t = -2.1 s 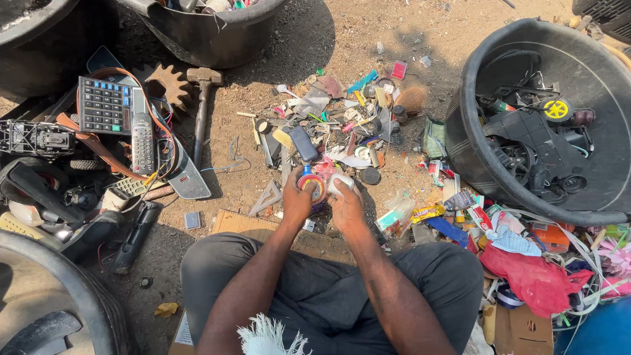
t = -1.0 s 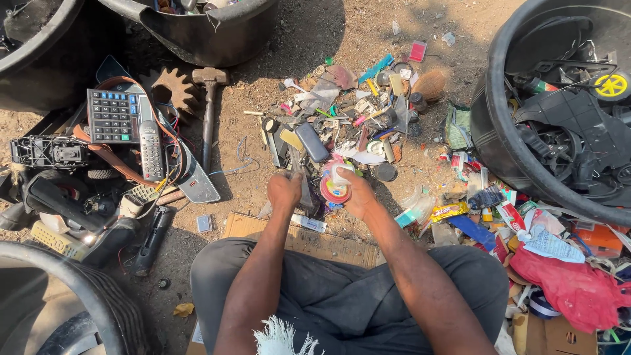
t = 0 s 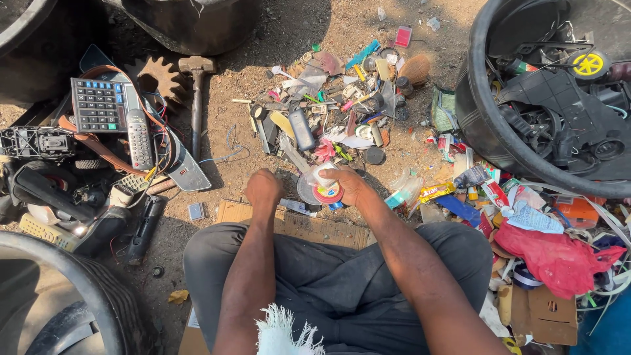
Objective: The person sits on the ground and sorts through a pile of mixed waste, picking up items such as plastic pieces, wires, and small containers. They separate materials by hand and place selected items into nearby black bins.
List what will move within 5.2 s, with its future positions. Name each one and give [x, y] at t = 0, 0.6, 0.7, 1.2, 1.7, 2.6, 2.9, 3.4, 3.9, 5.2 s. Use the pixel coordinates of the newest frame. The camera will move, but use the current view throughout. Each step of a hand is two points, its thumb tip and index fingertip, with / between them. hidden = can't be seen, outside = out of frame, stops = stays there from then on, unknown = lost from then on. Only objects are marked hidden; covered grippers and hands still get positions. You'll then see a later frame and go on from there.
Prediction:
round red tape dispenser with blue tip: [328, 191] [320, 200] [324, 196] [321, 202] [315, 197] [419, 247] [291, 73] [239, 21] outside outside
small white plastic container: [324, 175] [320, 182] [328, 177] [325, 183] [318, 175] [436, 228] [304, 39] [259, 4] outside outside
clear plastic ruler: [295, 157] [296, 149] [295, 146] [293, 155] [307, 147] [422, 175] [260, 1] hidden hidden hidden
clear triangular set square: [271, 184] [285, 177] [288, 174] hidden hidden hidden [224, 39] hidden hidden hidden
dark blue rectangular case: [302, 129] [302, 129] [302, 129] [302, 129] [302, 129] [302, 129] [302, 129] [301, 131] [240, 146] [232, 140]
flat pale yellow plastic piece: [281, 123] [281, 123] [281, 123] [281, 123] [281, 123] [281, 123] [281, 123] [281, 123] [276, 125] [216, 136]
left hand: [279, 176]/[272, 178] [306, 168]/[303, 161] [306, 168]/[304, 160] [296, 171]/[301, 169] [299, 173]/[304, 168] [287, 159]/[290, 156] [221, 159]/[221, 156] [248, 143]/[251, 140] [263, 149]/[262, 146] [239, 138]/[236, 137]
right hand: [324, 173]/[315, 170] [312, 190]/[316, 172] [322, 183]/[333, 163] [321, 189]/[316, 180] [320, 175]/[315, 167] [429, 238]/[440, 208] [286, 33]/[275, 43] [309, 146]/[308, 119] [284, 135]/[288, 120] [270, 130]/[275, 128]

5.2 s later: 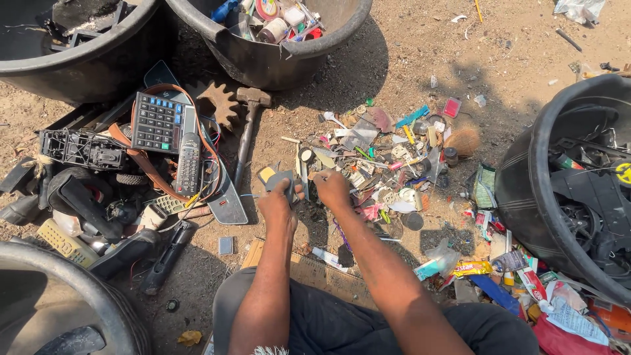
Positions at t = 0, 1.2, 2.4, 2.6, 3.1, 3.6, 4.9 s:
dark blue rectangular case: [282, 181] [322, 187] hidden hidden hidden hidden hidden
flat pale yellow plastic piece: [267, 176] [311, 175] hidden hidden hidden hidden hidden
flat white plastic card: [401, 207] [401, 207] [339, 211] [330, 203] [333, 201] [332, 202] [422, 236]
round white plastic fitting: [408, 196] [408, 196] [408, 196] [400, 201] [377, 236] [371, 240] [436, 240]
left hand: [287, 179]/[282, 176] [323, 194]/[320, 180] [347, 213]/[338, 201] [337, 207]/[327, 195] [338, 202]/[329, 192] [338, 205]/[330, 194] [322, 206]/[333, 199]
right hand: [313, 173]/[316, 172] [424, 203]/[423, 201] [360, 222]/[356, 224] [395, 211]/[402, 190] [383, 211]/[393, 193] [389, 220]/[388, 205] [438, 244]/[424, 236]

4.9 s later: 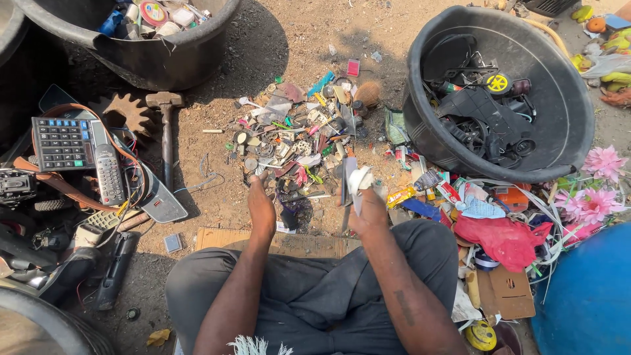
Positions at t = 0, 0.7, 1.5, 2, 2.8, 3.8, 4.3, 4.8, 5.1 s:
slim silver pen-like rod: hidden hidden hidden [256, 174] [261, 165] [277, 169] [244, 152] [215, 158] [222, 173]
left hand: [253, 178]/[265, 172] [300, 192]/[297, 193] [280, 200]/[272, 202] [264, 182]/[265, 186] [267, 172]/[273, 176] [275, 181]/[273, 177] [253, 161]/[256, 164] [236, 168]/[229, 160] [234, 178]/[232, 179]
right hand: [365, 183]/[354, 181] [527, 226]/[540, 215] [324, 184]/[327, 185] [297, 193]/[297, 189] [322, 173]/[323, 171] [308, 156]/[317, 148] [333, 149]/[336, 144] [280, 184]/[283, 174] [290, 177]/[293, 168]

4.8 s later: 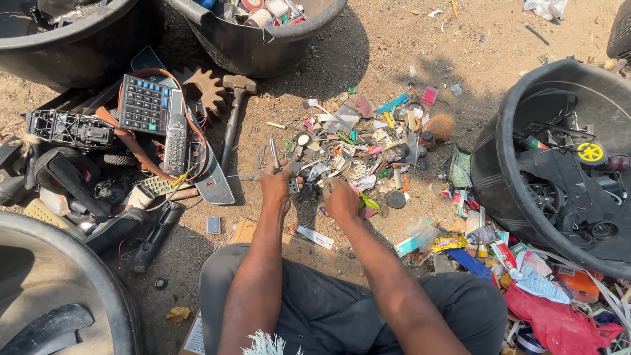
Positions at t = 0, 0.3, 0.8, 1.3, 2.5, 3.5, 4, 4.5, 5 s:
slim silver pen-like rod: [274, 153] [274, 167] [289, 167] [326, 185] [276, 106] hidden hidden hidden hidden
white plastic spoon: [312, 170] [299, 171] hidden hidden [313, 135] hidden hidden hidden hidden
flat maroon plastic piece: hidden hidden hidden hidden hidden hidden [364, 213] [364, 213] [363, 197]
bunch of dark plastic scraps: hidden hidden [344, 176] [339, 205] [335, 203] [339, 214] outside hidden hidden
left hand: [291, 168]/[286, 159] [284, 176]/[281, 176] [300, 182]/[290, 184] [328, 205]/[323, 202] [292, 116]/[293, 122] [306, 180]/[310, 186] [339, 228]/[337, 224] [307, 176]/[304, 176] [316, 192]/[316, 190]
right hand: [327, 194]/[331, 184] [338, 190]/[342, 181] [330, 185]/[338, 182] [336, 186]/[336, 181] [339, 205]/[341, 195] [354, 196]/[344, 196] outside [623, 335]/outside [365, 212]/[363, 208]

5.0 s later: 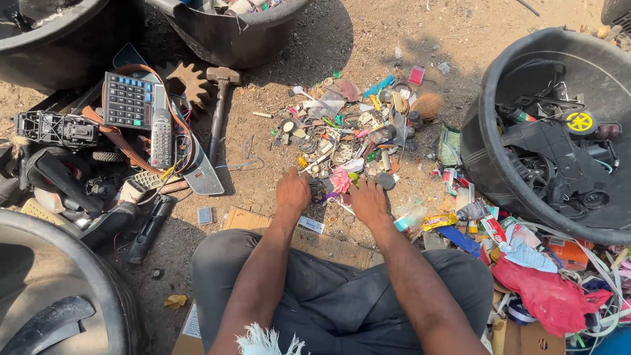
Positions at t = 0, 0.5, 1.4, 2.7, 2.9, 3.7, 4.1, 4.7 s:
pink artificial flower with green leaves: [340, 179] [340, 179] [340, 179] [340, 179] [340, 179] [348, 187] [353, 169] [491, 228]
flat maroon plastic piece: [351, 180] [347, 161] [294, 173] hidden hidden hidden hidden hidden
left hand: [305, 178]/[306, 177] [294, 184]/[286, 178] [280, 161]/[291, 158] [334, 183]/[343, 185] [360, 200]/[353, 190] [337, 191]/[329, 186] [347, 178]/[342, 183] [270, 164]/[275, 166]
right hand: [355, 196]/[353, 192] [351, 174]/[354, 158] [322, 165]/[323, 160] [366, 193]/[355, 187] [361, 190]/[346, 190] outside [606, 317]/outside [504, 236]/[500, 228]

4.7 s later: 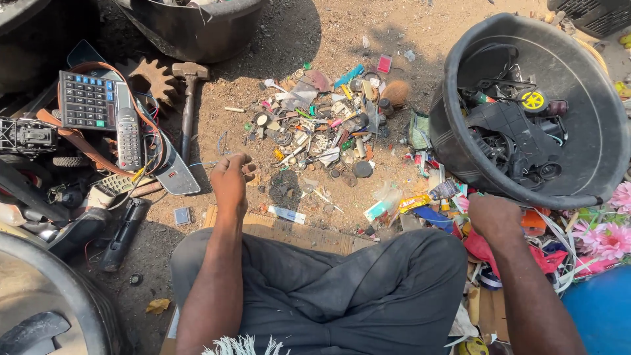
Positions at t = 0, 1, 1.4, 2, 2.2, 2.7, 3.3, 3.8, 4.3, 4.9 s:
pink artificial flower with green leaves: [461, 204] [525, 242] stops
translucent plastic sheet: [299, 97] [299, 97] [304, 82] outside outside outside outside outside outside hidden
left hand: [246, 158]/[251, 159] [267, 147]/[270, 150] [266, 148]/[270, 150] [259, 148]/[262, 147] [266, 150]/[268, 149] [271, 151]/[274, 150] [269, 146]/[273, 146] [267, 146]/[270, 148] [281, 162]/[277, 158] [289, 165]/[282, 157]
right hand: [473, 210]/[469, 203] [313, 115]/[316, 108] [290, 100]/[293, 93] [319, 24]/[315, 26] [371, 112]/[374, 111] [368, 122]/[370, 119] [336, 102]/[342, 99] [330, 145]/[330, 142] [307, 134]/[302, 131] [317, 98]/[312, 95]

